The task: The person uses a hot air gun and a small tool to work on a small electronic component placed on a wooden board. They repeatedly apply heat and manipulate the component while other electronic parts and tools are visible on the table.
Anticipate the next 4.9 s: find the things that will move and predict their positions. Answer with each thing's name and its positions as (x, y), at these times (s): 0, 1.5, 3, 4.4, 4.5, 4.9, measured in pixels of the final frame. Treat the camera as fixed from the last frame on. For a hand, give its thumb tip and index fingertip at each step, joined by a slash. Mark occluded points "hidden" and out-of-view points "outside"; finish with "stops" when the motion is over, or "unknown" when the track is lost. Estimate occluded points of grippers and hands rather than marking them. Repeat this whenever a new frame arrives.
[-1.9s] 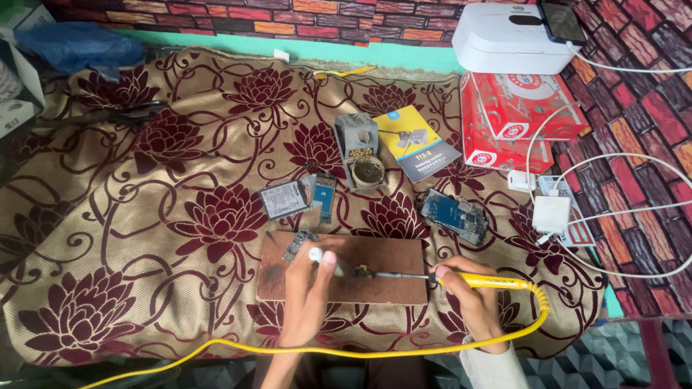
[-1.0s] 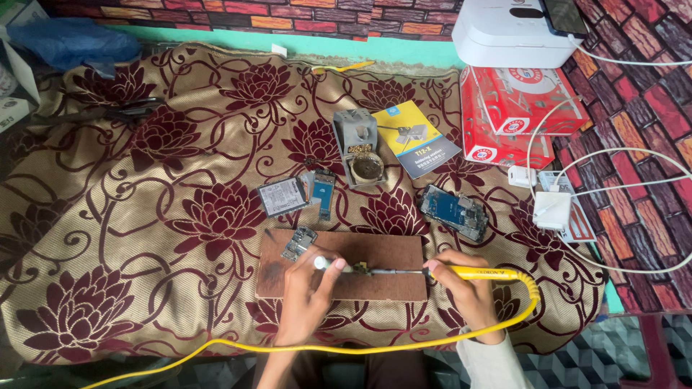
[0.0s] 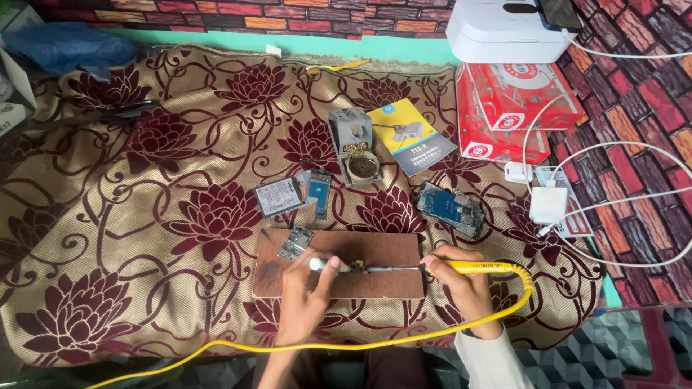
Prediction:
right hand: (432, 261)/(424, 266) (428, 259)/(430, 264) (427, 259)/(445, 269) stops

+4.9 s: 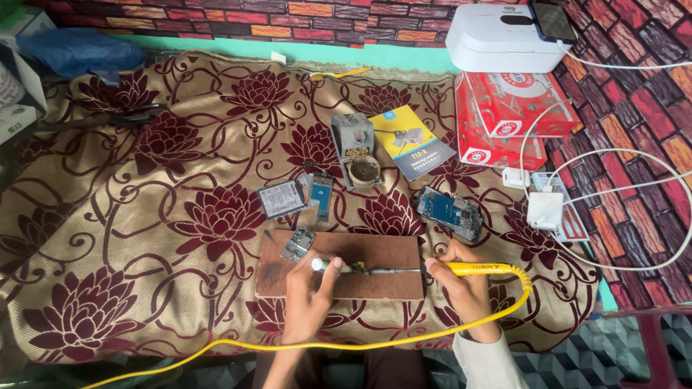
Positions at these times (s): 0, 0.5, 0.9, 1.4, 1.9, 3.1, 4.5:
yellow soldering iron: (447, 268) (447, 269) (448, 269) (447, 268) (448, 265) (443, 272) (452, 287)
right hand: (429, 261)/(448, 271) (430, 262)/(448, 272) (430, 261)/(447, 271) (431, 260)/(449, 271) (431, 258)/(449, 269) (423, 265)/(439, 273) (436, 279)/(450, 292)

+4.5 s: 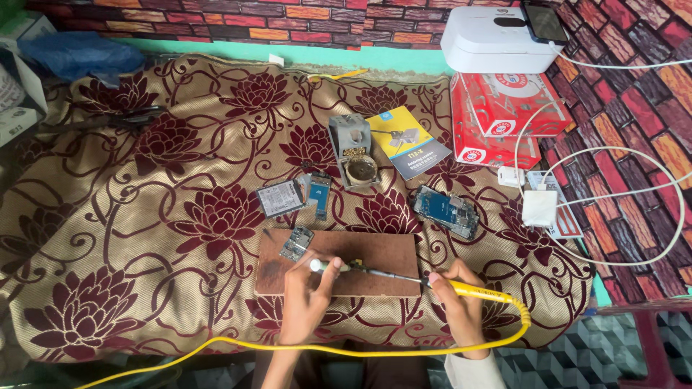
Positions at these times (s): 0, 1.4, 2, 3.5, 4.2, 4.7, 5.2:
yellow soldering iron: (449, 285) (449, 290) (449, 290) (439, 309) (461, 335) (455, 328) (453, 327)
small green tool with white cap: (329, 266) (331, 258) (340, 260) (338, 262) (340, 273) (333, 262) (338, 277)
small yellow-black electronic component: (356, 265) (356, 265) (356, 265) (356, 265) (366, 260) (370, 261) (367, 277)
left hand: (338, 263)/(340, 265) (335, 258)/(318, 253) (342, 265)/(329, 252) (344, 267)/(329, 254) (345, 275)/(336, 270) (338, 266)/(331, 259) (344, 281)/(343, 273)
right hand: (433, 277)/(447, 290) (433, 280)/(446, 295) (433, 280)/(448, 295) (419, 298)/(430, 309) (448, 315)/(455, 326) (441, 310)/(449, 322) (439, 310)/(449, 321)

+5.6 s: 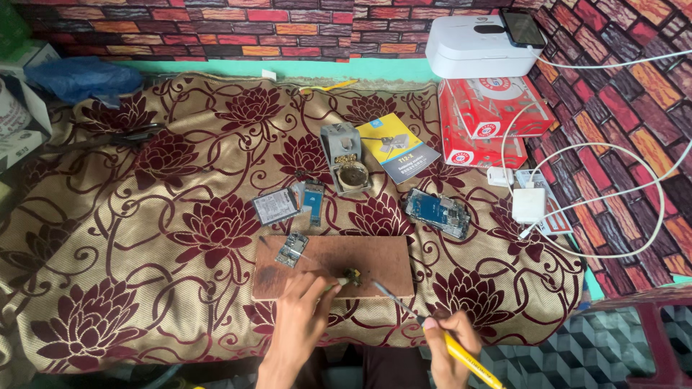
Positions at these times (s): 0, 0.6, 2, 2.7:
yellow soldering iron: (443, 338) (433, 337) (431, 340) (431, 329)
small green tool with white cap: (330, 285) (324, 281) (310, 288) (324, 271)
left hand: (335, 290)/(332, 285) (321, 290)/(325, 284) (305, 297)/(308, 289) (318, 280)/(322, 275)
right hand: (429, 321)/(439, 332) (417, 322)/(428, 329) (417, 323)/(427, 333) (417, 312)/(426, 323)

